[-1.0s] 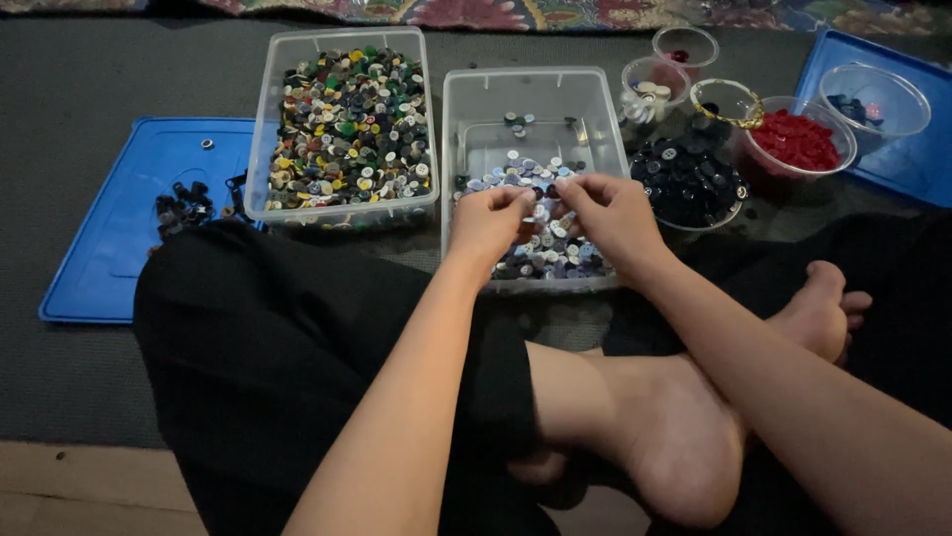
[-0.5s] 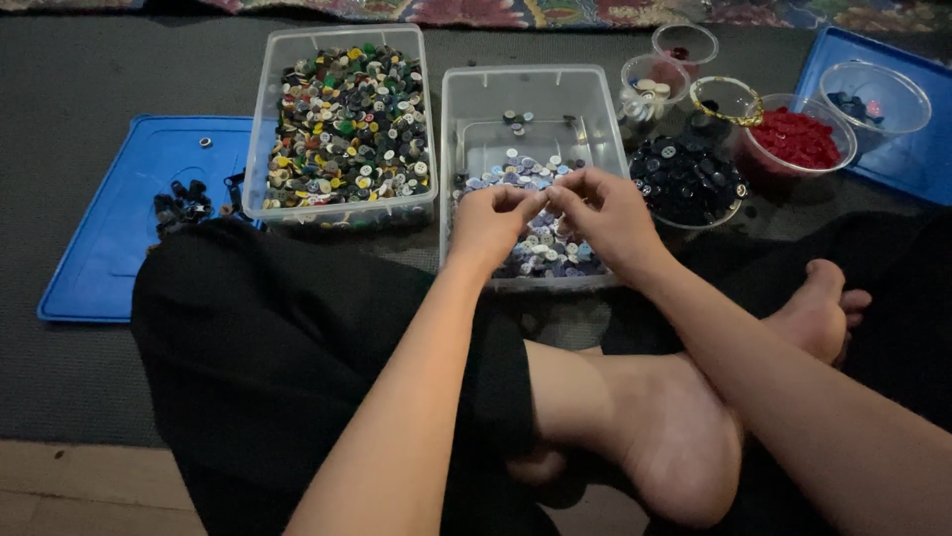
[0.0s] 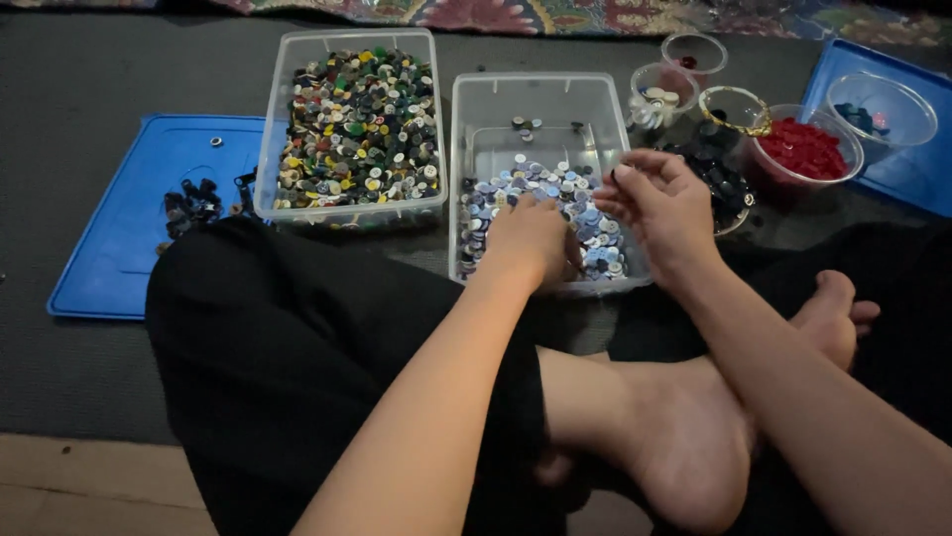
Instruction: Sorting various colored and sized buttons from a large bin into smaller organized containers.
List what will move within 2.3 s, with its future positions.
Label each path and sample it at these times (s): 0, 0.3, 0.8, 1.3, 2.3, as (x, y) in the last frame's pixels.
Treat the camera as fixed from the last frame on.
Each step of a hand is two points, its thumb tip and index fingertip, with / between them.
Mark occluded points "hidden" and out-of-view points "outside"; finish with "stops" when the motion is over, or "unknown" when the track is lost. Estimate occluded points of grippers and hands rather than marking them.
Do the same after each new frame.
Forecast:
small black button: (614, 174) (643, 192) hidden hidden hidden
left hand: (572, 269)/(569, 260) (576, 268)/(561, 253) (560, 222)/(547, 230) (546, 204)/(536, 225) (597, 199)/(585, 207)
right hand: (624, 168)/(634, 155) (649, 165)/(636, 166) (608, 269)/(601, 255) (603, 265)/(603, 256) (607, 182)/(601, 199)

